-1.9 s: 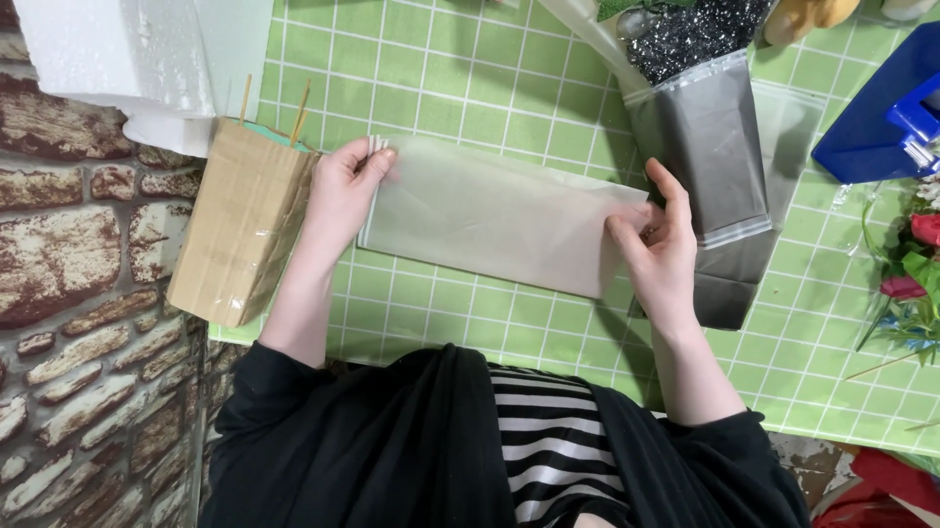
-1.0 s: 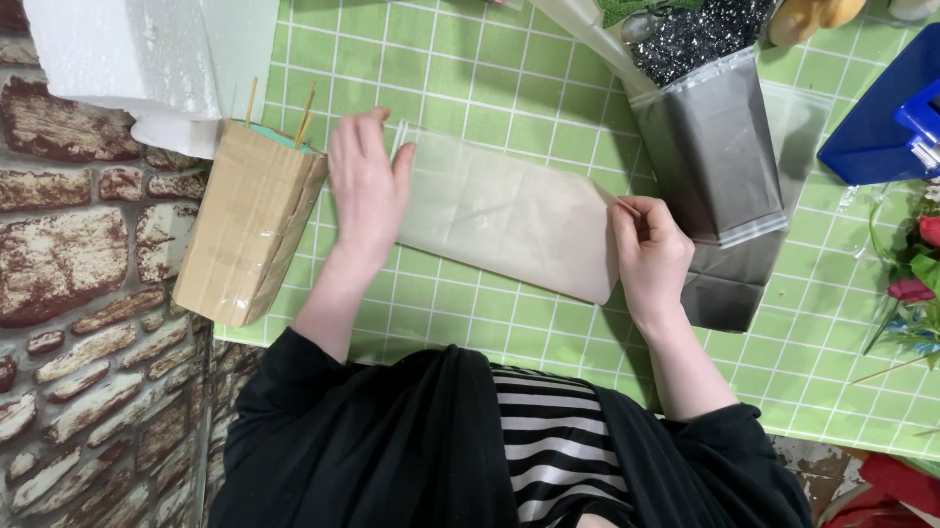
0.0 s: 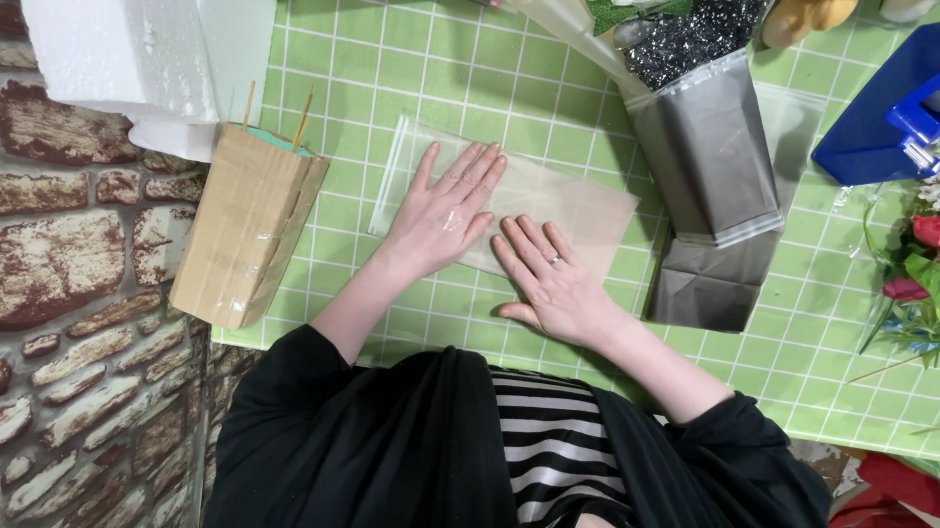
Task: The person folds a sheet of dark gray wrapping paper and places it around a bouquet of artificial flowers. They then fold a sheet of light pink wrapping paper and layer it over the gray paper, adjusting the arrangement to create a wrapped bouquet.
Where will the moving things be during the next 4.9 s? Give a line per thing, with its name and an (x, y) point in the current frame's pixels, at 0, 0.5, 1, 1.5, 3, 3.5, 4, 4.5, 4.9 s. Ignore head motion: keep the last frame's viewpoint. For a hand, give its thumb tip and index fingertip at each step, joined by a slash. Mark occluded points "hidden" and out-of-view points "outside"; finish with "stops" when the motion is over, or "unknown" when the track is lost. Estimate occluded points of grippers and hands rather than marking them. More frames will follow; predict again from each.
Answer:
light pink translucent wrapping sheet: (505, 210) (500, 206) (505, 194) (508, 192) (510, 183) (526, 164) stops
left hand: (490, 213)/(506, 161) (426, 194)/(433, 203) (416, 192)/(409, 182) (411, 166)/(400, 153) (397, 69)/(442, 75) (513, 81)/(517, 57) (516, 77)/(523, 63) (501, 94)/(518, 65) (467, 83)/(522, 60)
right hand: (495, 316)/(496, 239) (516, 266)/(521, 260) (536, 233)/(544, 235) (549, 214)/(562, 219) (554, 231)/(562, 217) (568, 201)/(567, 201) (563, 200)/(571, 195) (566, 210)/(571, 177) (570, 209)/(547, 174)

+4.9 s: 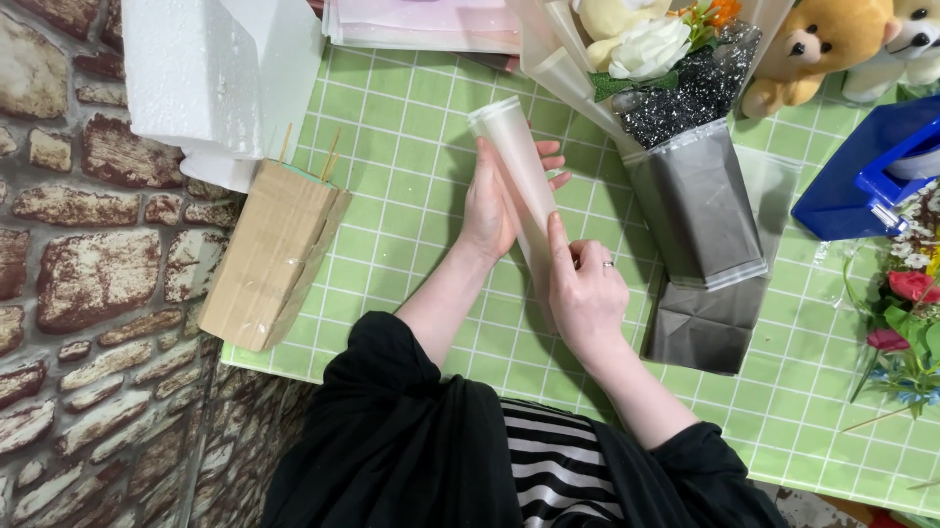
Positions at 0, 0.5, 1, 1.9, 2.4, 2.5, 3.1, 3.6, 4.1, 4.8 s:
light pink translucent wrapping sheet: (535, 213) (523, 208) (527, 205) (551, 184) (517, 206) (519, 205) (557, 206) (551, 186) (591, 188) (800, 171)
left hand: (482, 138)/(530, 121) (506, 141)/(527, 119) (507, 124)/(541, 113) (583, 211)/(605, 191) (477, 100)/(503, 101) (483, 100)/(514, 102) (566, 144)/(592, 158) (563, 132)/(593, 141) (599, 133)/(645, 132) (682, 215)/(767, 206)
right hand: (571, 250)/(551, 219) (555, 254)/(564, 235) (550, 266)/(564, 262) (575, 255)/(575, 250) (551, 269)/(554, 266) (550, 269)/(553, 266) (536, 258)/(543, 267) (550, 290)/(540, 282) (607, 268)/(608, 261) (790, 270)/(796, 251)

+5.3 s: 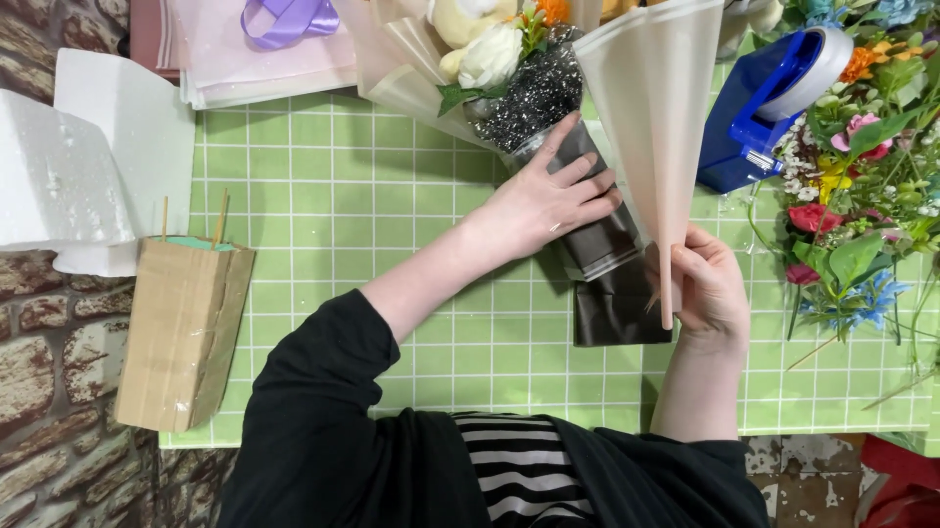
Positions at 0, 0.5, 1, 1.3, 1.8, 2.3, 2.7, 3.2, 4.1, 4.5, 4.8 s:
light pink translucent wrapping sheet: (658, 154) (627, 174) (592, 213) (584, 222) (583, 233) (586, 234) (583, 237) (586, 236) (592, 243) stops
left hand: (596, 196)/(616, 194) (526, 249)/(576, 209) (539, 226)/(586, 206) (532, 223)/(585, 191) (546, 225)/(574, 188) (561, 240)/(579, 189) (566, 234)/(576, 180) (569, 232)/(580, 181) (570, 243)/(581, 192) stops
right hand: (670, 250)/(664, 240) (650, 268)/(647, 251) (630, 281)/(628, 260) (623, 283)/(623, 258) (622, 289)/(626, 261) (627, 280)/(628, 259) (622, 289)/(634, 257) (617, 292)/(621, 265) (621, 296)/(628, 269) (636, 299)/(644, 271) (639, 324)/(642, 296)

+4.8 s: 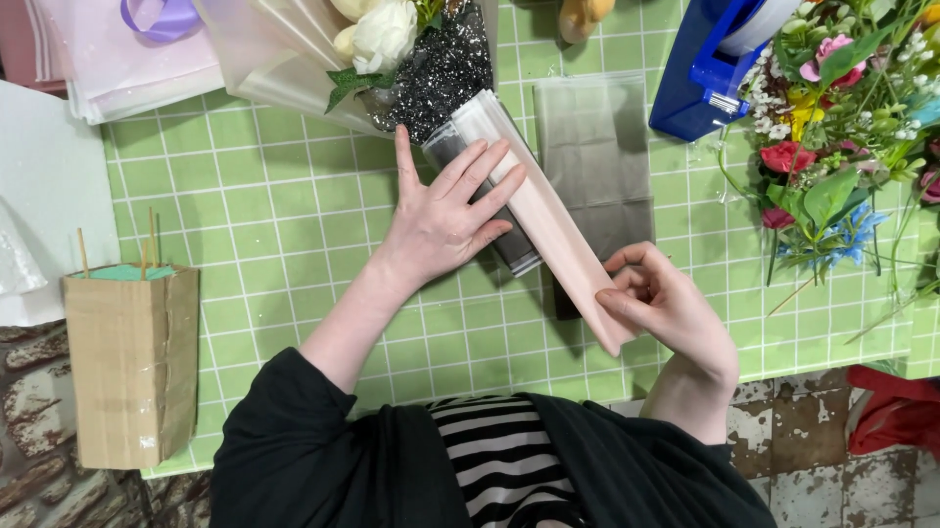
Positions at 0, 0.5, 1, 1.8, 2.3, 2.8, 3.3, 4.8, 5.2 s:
dark gray gradient wrapping sheet: (599, 192) (599, 192) (602, 193) (605, 191) (616, 175) (627, 177) (622, 171) stops
right hand: (605, 299)/(606, 269) (643, 203)/(668, 179) (618, 215)/(654, 200) (598, 199)/(622, 182) (581, 220)/(585, 192) (601, 203)/(606, 192) (599, 221)/(604, 190) (628, 167)/(641, 149) (602, 191)/(639, 164)

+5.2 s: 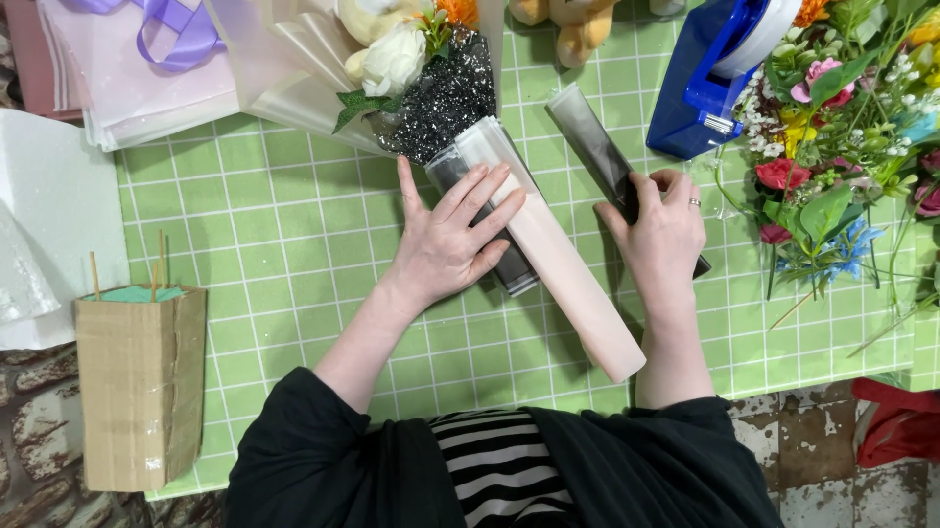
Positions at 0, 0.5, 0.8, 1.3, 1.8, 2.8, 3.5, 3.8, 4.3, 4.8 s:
light pink translucent wrapping sheet: (551, 249) (551, 249) (538, 242) (547, 232) (543, 227) (535, 244) (531, 232) (530, 221) (528, 236) (537, 243)
dark gray gradient wrapping sheet: (624, 183) (649, 178) (566, 230) (533, 248) (531, 252) (544, 248) (523, 254) (519, 255) (518, 262) (515, 262)
left hand: (510, 241)/(527, 194) (511, 243)/(527, 192) (516, 259)/(507, 209) (514, 261)/(500, 211) (515, 261)/(496, 217) (506, 257)/(477, 169) (524, 249)/(479, 200) (519, 249)/(478, 198) (519, 265)/(518, 202) (516, 263)/(514, 201)
right hand: (601, 207)/(637, 182) (651, 197)/(658, 167) (579, 243)/(571, 207) (551, 262)/(536, 224) (539, 261)/(544, 240) (564, 249)/(568, 219) (537, 258)/(524, 226) (539, 258)/(521, 230) (541, 255)/(530, 222) (550, 269)/(551, 227)

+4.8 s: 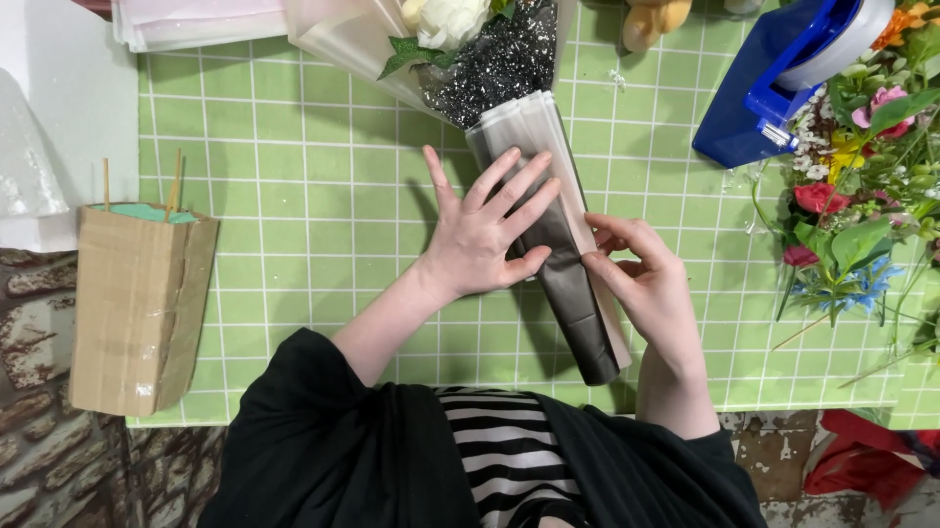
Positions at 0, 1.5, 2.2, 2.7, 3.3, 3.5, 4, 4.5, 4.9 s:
light pink translucent wrapping sheet: (579, 227) (550, 249) (546, 253) (547, 250) (539, 266) (542, 260) (707, 144) (643, 150) (555, 169)
dark gray gradient wrapping sheet: (552, 243) (502, 251) (505, 253) (507, 250) (496, 276) (490, 267) (273, 106) (281, 135) (281, 135)
artificial flower bouquet with teddy bear: (491, 70) (498, 64) (502, 73) (503, 69) (523, 55) stops
left hand: (555, 244)/(565, 179) (519, 261)/(547, 196) (507, 265)/(542, 198) (517, 261)/(544, 196) (520, 252)/(503, 229) (504, 257)/(478, 239) (250, 26)/(203, 48) (607, 154)/(601, 164) (339, 100)/(429, 70)
right hand: (586, 256)/(595, 213) (564, 183)/(570, 177) (558, 188)/(550, 164) (556, 187)/(552, 156) (532, 207)/(548, 200) (544, 209)/(551, 213) (751, 125)/(776, 98) (683, 194)/(716, 108) (649, 214)/(656, 206)

